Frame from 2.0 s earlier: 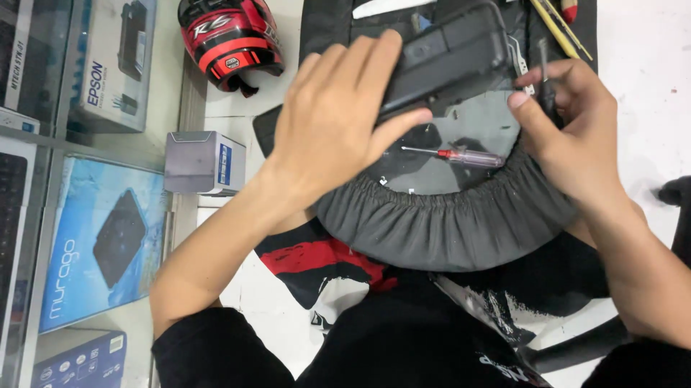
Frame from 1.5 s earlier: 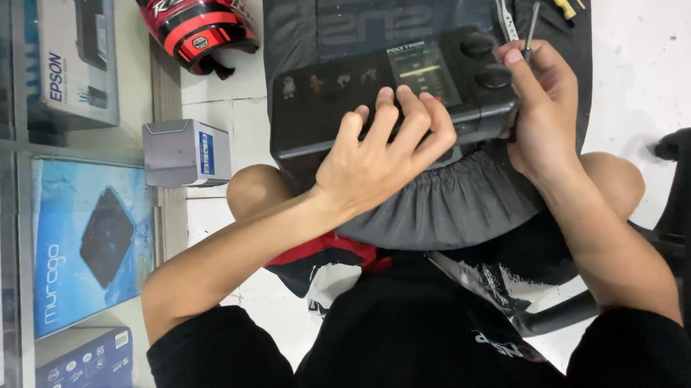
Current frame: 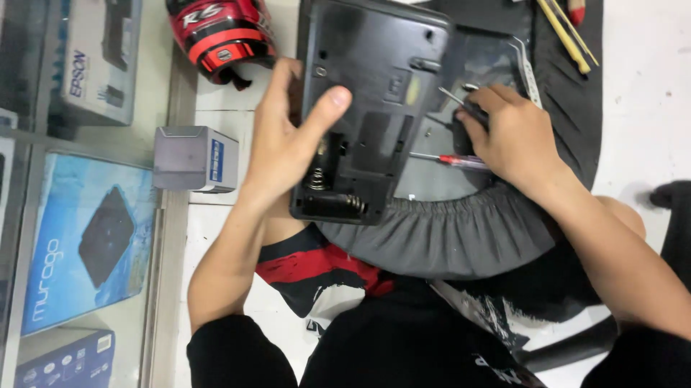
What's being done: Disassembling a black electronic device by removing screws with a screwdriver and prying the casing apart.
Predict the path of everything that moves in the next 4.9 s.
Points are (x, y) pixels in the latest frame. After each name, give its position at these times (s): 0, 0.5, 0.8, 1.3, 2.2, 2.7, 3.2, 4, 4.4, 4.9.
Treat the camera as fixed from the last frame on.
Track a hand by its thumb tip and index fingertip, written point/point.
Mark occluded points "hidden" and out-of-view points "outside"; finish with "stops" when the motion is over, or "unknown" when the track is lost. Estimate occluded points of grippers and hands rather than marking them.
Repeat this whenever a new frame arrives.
black portable radio: (365, 110) (368, 115) (366, 116) (367, 120) (371, 122) (359, 114) (357, 114) (366, 116) (371, 117) (368, 123)
black-handled screwdriver: (471, 109) (498, 99) (468, 110) (468, 102) (515, 47) (476, 18) (511, 27) (473, 58) (489, 75) (466, 63)
left hand: (341, 92)/(318, 89) (344, 110)/(319, 95) (342, 109)/(315, 100) (345, 119)/(317, 100) (354, 115)/(323, 102) (343, 97)/(318, 98) (334, 98)/(313, 95) (341, 108)/(316, 96) (352, 107)/(318, 96) (348, 120)/(311, 110)
right hand: (465, 113)/(471, 101) (486, 109)/(488, 90) (450, 116)/(454, 100) (462, 105)/(463, 91) (456, 55)/(462, 45) (436, 43)/(439, 31) (501, 45)/outside (498, 80)/(498, 42) (508, 56)/(482, 51) (497, 60)/(530, 90)

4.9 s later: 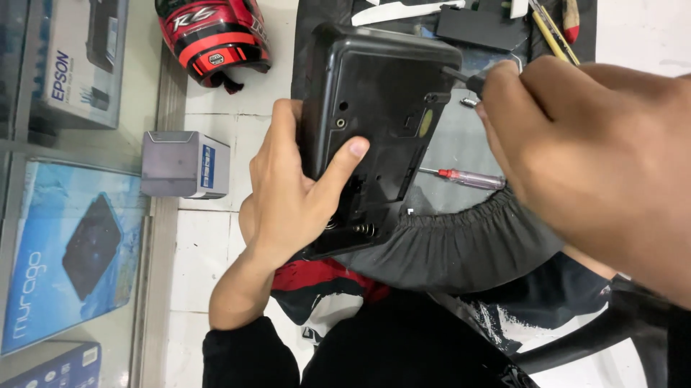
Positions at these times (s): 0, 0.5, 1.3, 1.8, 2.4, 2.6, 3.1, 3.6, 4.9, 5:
black portable radio: (376, 140) (381, 132) (344, 126) (347, 128) (376, 131) (383, 126) (380, 124) (379, 127) (385, 143) (383, 147)
black-handled screwdriver: (475, 83) (454, 126) (435, 164) (433, 167) (458, 191) (387, 194) (353, 200) (517, 118) (512, 138) hidden
left hand: (356, 139)/(317, 126) (371, 101)/(339, 101) (350, 85)/(329, 98) (360, 88)/(329, 97) (398, 87)/(368, 96) (402, 81)/(368, 97) (400, 81)/(367, 96) (402, 82)/(370, 94) (418, 109)/(390, 105) (417, 106)/(391, 105)
right hand: (506, 81)/(540, 113) (489, 86)/(518, 55) (445, 167)/(426, 145) (446, 189)/(431, 182) (428, 190)/(424, 182) (368, 206)/(364, 195) (345, 210)/(336, 195) (494, 128)/(493, 103) (530, 134)/(526, 141) (529, 122)/(525, 148)

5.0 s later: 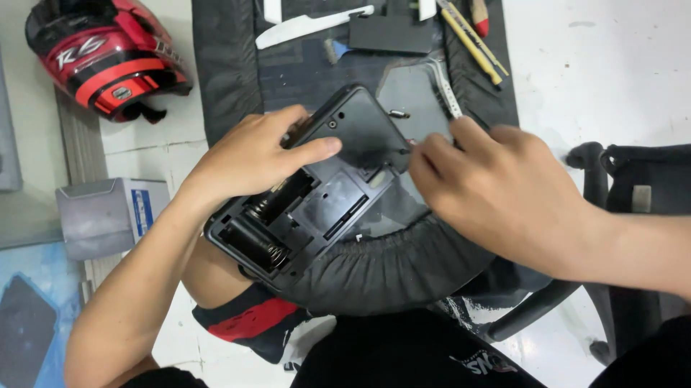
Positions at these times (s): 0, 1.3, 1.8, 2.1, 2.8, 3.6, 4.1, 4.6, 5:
left hand: (336, 144)/(314, 137) (327, 132)/(322, 128) (332, 132)/(323, 125) (332, 132)/(319, 132) (328, 133)/(319, 128) (329, 132)/(303, 146) (330, 135)/(320, 123) stops
right hand: (451, 147)/(452, 174) (444, 121)/(442, 147) (430, 119)/(432, 143) (419, 136)/(408, 135) (442, 128)/(418, 128) (437, 124)/(426, 128) (449, 130)/(444, 140) (452, 121)/(446, 136) (451, 114)/(444, 140)

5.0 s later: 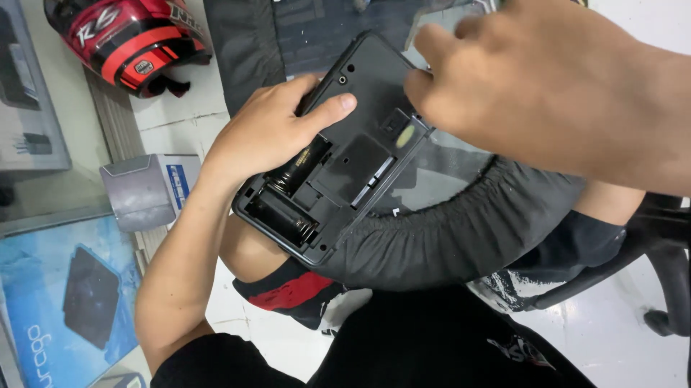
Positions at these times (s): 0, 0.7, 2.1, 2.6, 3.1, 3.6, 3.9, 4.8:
black portable radio: (335, 151) (336, 146) (352, 186) (357, 192) (359, 187) (351, 187) (355, 183) (354, 182)
black-handled screwdriver: hidden hidden (488, 156) (431, 159) (402, 136) (396, 126) (392, 121) (402, 109)
left hand: (349, 98)/(342, 83) (348, 96)/(326, 104) (366, 165)/(311, 138) (372, 175)/(326, 138) (374, 169)/(323, 135) (376, 163)/(318, 140) (378, 155)/(316, 142) (380, 145)/(313, 139)
right hand: (498, 59)/(488, 94) (503, 68)/(510, 95) (478, 157)/(482, 138) (475, 177)/(480, 163) (481, 138)/(473, 173) (458, 133)/(460, 168) (453, 124)/(467, 152) (408, 111)/(443, 139)

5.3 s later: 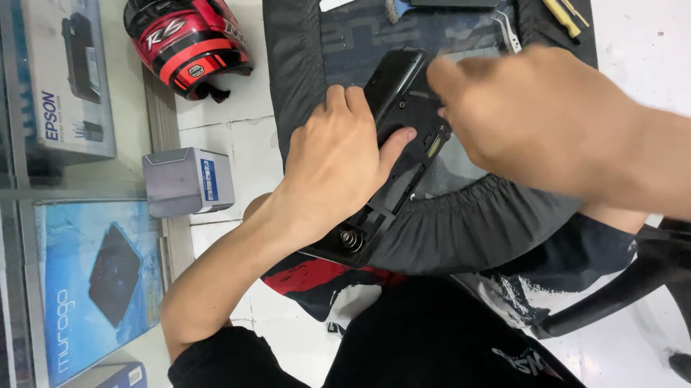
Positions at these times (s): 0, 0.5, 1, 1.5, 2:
black-handled screwdriver: (424, 94) (416, 93) (417, 86) (407, 251) (393, 252)
left hand: (412, 130)/(356, 118) (408, 127)/(352, 117) (403, 121)/(351, 111) (387, 112)/(343, 113) (394, 110)/(349, 93)
right hand: (465, 111)/(471, 102) (469, 92)/(465, 95) (435, 82)/(442, 89) (467, 236)/(431, 246) (454, 244)/(414, 252)

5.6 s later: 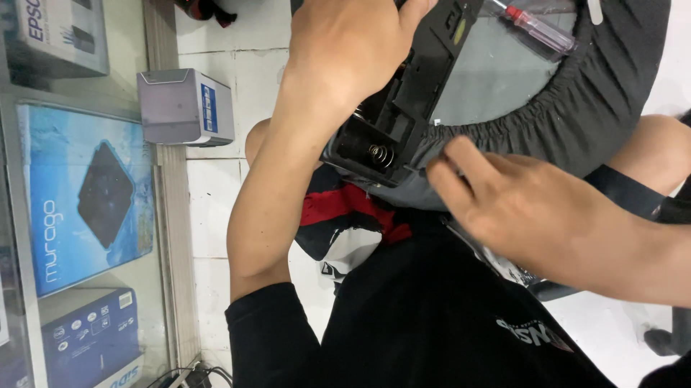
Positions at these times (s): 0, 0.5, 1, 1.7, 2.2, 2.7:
black portable radio: (408, 81) (410, 85) (412, 82) (415, 86) (419, 92) (422, 98)
black-handled screwdriver: (423, 171) (434, 174) (432, 170) (441, 170) (424, 171) (452, 178)
left hand: outside outside/(389, 17) outside/(401, 6) outside/(398, 22) unknown
right hand: (481, 179)/(462, 177) (442, 198)/(456, 168) (440, 186)/(452, 168) (445, 179)/(456, 178) (445, 177)/(474, 204) (442, 189)/(454, 168)

